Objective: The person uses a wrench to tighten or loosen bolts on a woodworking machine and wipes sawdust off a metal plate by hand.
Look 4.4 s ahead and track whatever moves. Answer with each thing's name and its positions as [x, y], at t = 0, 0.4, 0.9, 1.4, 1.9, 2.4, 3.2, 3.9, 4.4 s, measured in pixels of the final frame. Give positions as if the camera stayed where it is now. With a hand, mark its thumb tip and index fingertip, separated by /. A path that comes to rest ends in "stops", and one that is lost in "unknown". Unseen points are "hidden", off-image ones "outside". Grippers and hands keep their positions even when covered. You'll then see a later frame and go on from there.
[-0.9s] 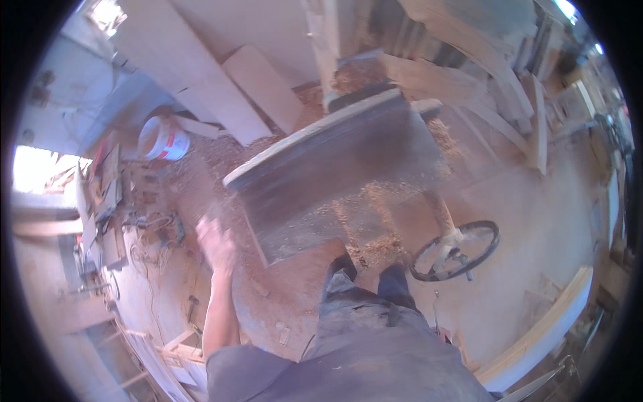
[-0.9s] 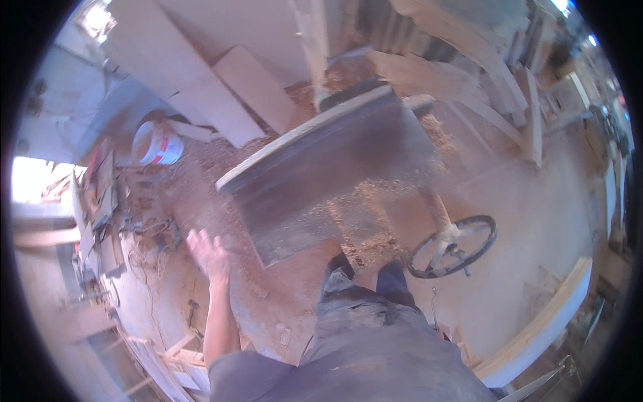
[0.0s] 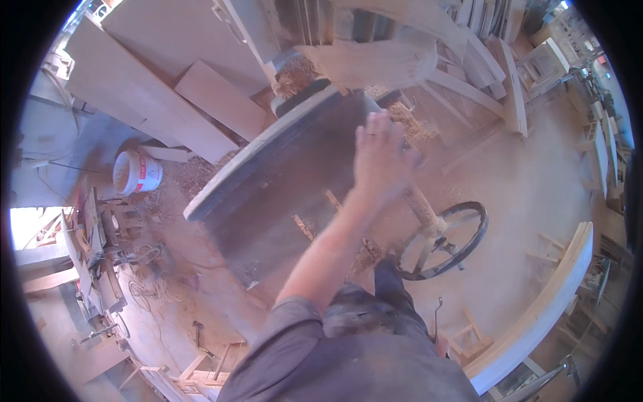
metal wrench: [437, 316] [429, 313] [426, 322] [473, 300] [502, 240] [493, 217] [505, 208] [502, 197] [480, 238]
dark metal machine table with fence: [286, 186] [286, 186] [286, 186] [286, 186] [295, 184] [312, 178] [319, 175] [327, 167] [326, 153]
left hand: [417, 158]/[402, 128] [295, 190]/[289, 168] [379, 279]/[369, 247] [400, 289]/[408, 263] [362, 268]/[361, 247] [376, 259]/[379, 235] [400, 240]/[403, 217] [411, 228]/[412, 203] [379, 228]/[372, 207]
right hand: [427, 344]/[424, 338] [423, 335]/[418, 335] [416, 348]/[412, 343] [454, 311]/[459, 299] [475, 243]/[487, 231] [490, 203]/[486, 201] [493, 209]/[492, 200] [491, 201]/[492, 194] [486, 212]/[484, 207]

